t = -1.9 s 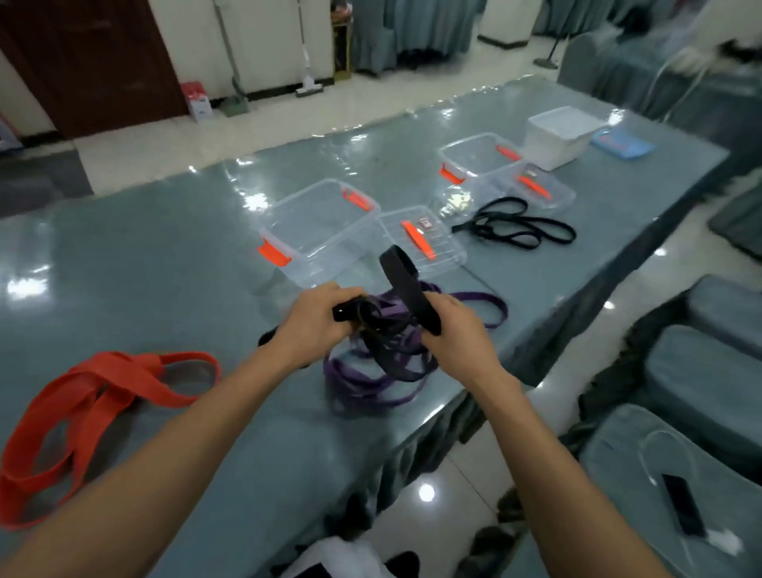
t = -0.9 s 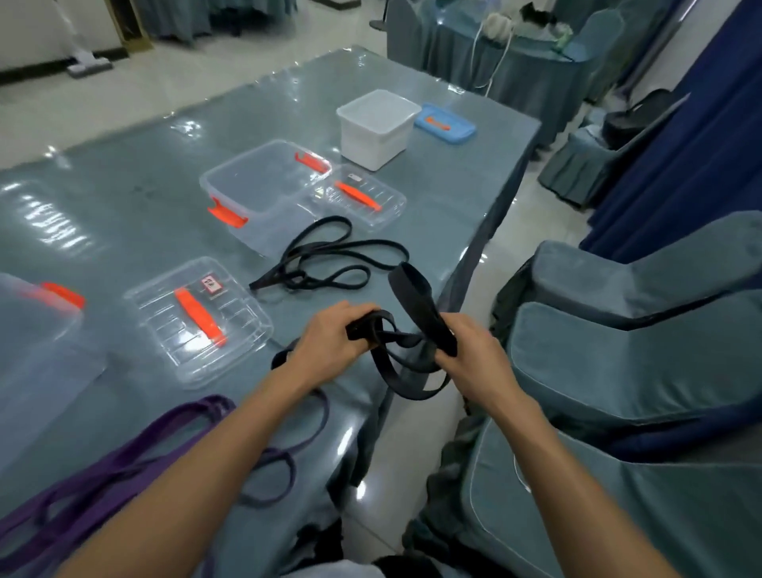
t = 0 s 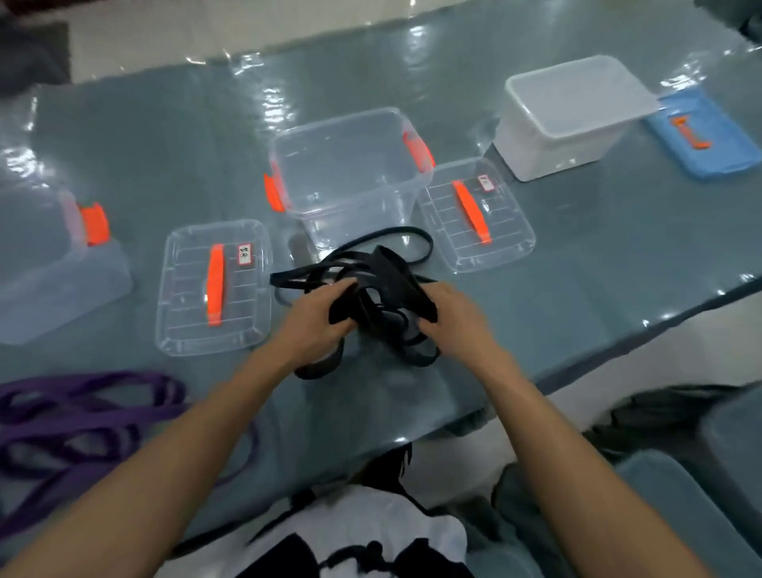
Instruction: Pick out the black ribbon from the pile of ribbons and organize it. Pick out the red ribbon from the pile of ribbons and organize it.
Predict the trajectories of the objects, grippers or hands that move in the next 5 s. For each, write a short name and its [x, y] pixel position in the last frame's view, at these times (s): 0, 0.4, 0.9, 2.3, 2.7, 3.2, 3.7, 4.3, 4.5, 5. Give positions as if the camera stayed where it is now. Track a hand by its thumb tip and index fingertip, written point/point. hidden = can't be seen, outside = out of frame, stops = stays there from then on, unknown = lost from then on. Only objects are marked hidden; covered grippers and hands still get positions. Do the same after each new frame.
wide black ribbon: [383, 305] [388, 316] [404, 306] hidden hidden hidden hidden hidden hidden [393, 301]
left hand: [356, 325]/[355, 280] [360, 327]/[358, 303] [294, 340]/[296, 319] outside outside outside outside outside outside outside
right hand: [421, 321]/[415, 289] [415, 310]/[415, 281] [344, 340]/[340, 311] outside outside outside outside outside outside outside

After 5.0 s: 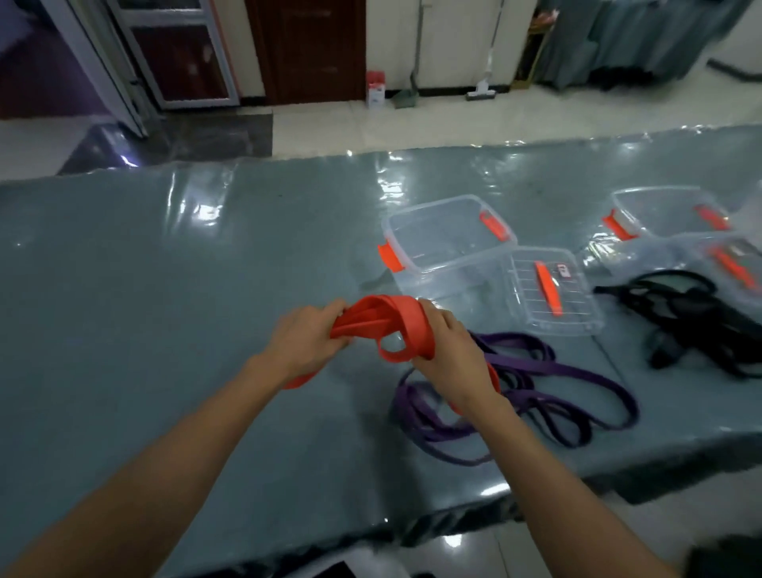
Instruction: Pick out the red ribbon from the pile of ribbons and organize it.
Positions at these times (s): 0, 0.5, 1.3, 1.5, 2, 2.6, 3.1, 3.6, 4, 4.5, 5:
red ribbon: [387, 324] [584, 366] [749, 370] outside outside outside outside outside outside outside outside
left hand: [358, 339]/[352, 311] [572, 369]/[569, 342] [757, 347]/[754, 331] outside outside outside outside outside outside outside outside
right hand: [416, 356]/[422, 298] [635, 425]/[664, 365] outside outside outside outside outside outside outside outside outside

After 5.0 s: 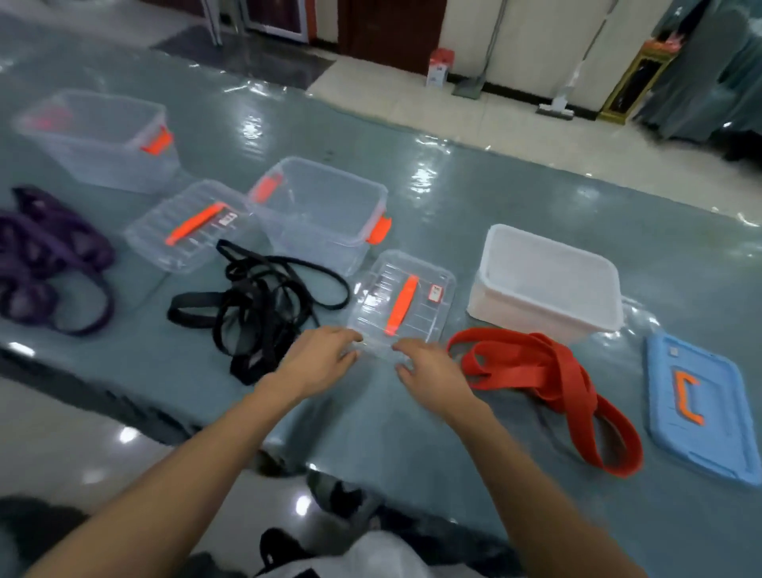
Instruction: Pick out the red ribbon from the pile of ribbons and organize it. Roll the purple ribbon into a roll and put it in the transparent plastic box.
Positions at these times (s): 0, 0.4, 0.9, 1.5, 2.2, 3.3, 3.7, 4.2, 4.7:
purple ribbon: [42, 260] [42, 260] [42, 260] [42, 260] outside outside outside outside outside
left hand: [356, 350]/[360, 336] [135, 367]/[142, 352] outside [37, 320]/[50, 312] [69, 251]/[96, 247] [51, 203]/[70, 205] [10, 209]/[27, 212] outside outside
right hand: [400, 364]/[394, 346] [198, 373]/[193, 359] [24, 376]/[19, 360] [107, 320]/[98, 321] [115, 269]/[113, 266] [61, 205]/[66, 184] [30, 217]/[37, 204] [4, 196]/[8, 191] [6, 150]/[5, 147]

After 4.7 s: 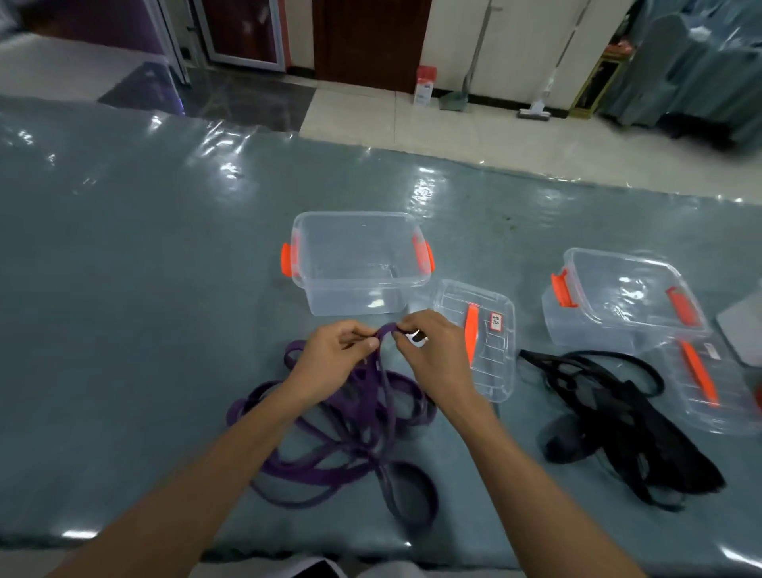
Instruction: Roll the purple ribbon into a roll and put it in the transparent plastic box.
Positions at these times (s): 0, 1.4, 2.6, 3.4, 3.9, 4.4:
purple ribbon: [355, 417] [355, 412] [352, 410] [343, 404] [336, 411] [335, 406]
left hand: [376, 342]/[378, 337] [381, 337]/[384, 318] [379, 338]/[380, 319] [359, 335]/[363, 315] [356, 344]/[357, 338] [353, 342]/[359, 318]
right hand: [398, 336]/[401, 333] [396, 330]/[390, 322] [381, 332]/[380, 335] [372, 331]/[371, 316] [364, 344]/[362, 324] [360, 341]/[363, 321]

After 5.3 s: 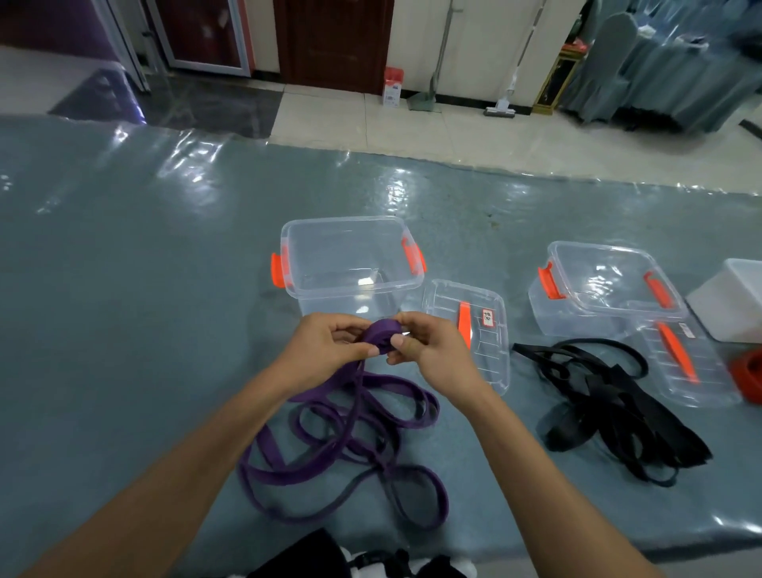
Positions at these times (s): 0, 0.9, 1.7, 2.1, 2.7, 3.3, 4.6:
purple ribbon: [354, 417] [408, 427] [413, 437] [427, 452] [427, 456] [427, 460] [433, 457]
left hand: [376, 351]/[380, 329] [417, 363]/[422, 346] [422, 361]/[418, 339] [438, 379]/[443, 365] [446, 395]/[445, 379] [443, 394]/[452, 379] [443, 396]/[455, 375]
right hand: [395, 339]/[386, 328] [433, 364]/[428, 343] [444, 370]/[431, 350] [457, 377]/[447, 364] [463, 393]/[449, 374] [461, 390]/[450, 374] [463, 383]/[455, 359]

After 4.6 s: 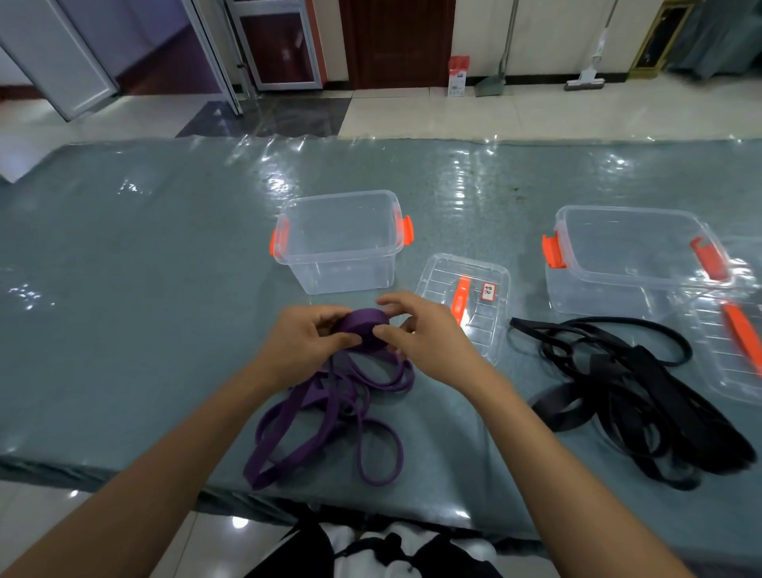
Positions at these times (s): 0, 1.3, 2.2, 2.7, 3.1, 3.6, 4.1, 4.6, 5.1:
purple ribbon: [339, 391] [349, 378] [305, 358] [261, 333] [237, 320] [206, 314] [214, 318] [207, 306] [220, 300]
left hand: [359, 338]/[368, 318] [360, 326]/[366, 301] [313, 302]/[311, 282] [258, 270]/[263, 251] [227, 258]/[227, 235] [191, 248]/[202, 233] [199, 260]/[197, 239] [191, 227]/[190, 210] [177, 205]/[172, 184]
right hand: [379, 328]/[377, 306] [386, 319]/[381, 302] [340, 294]/[334, 288] [277, 260]/[285, 238] [252, 249]/[252, 242] [226, 241]/[221, 232] [220, 247]/[228, 225] [243, 263]/[250, 251] [214, 247]/[225, 230]

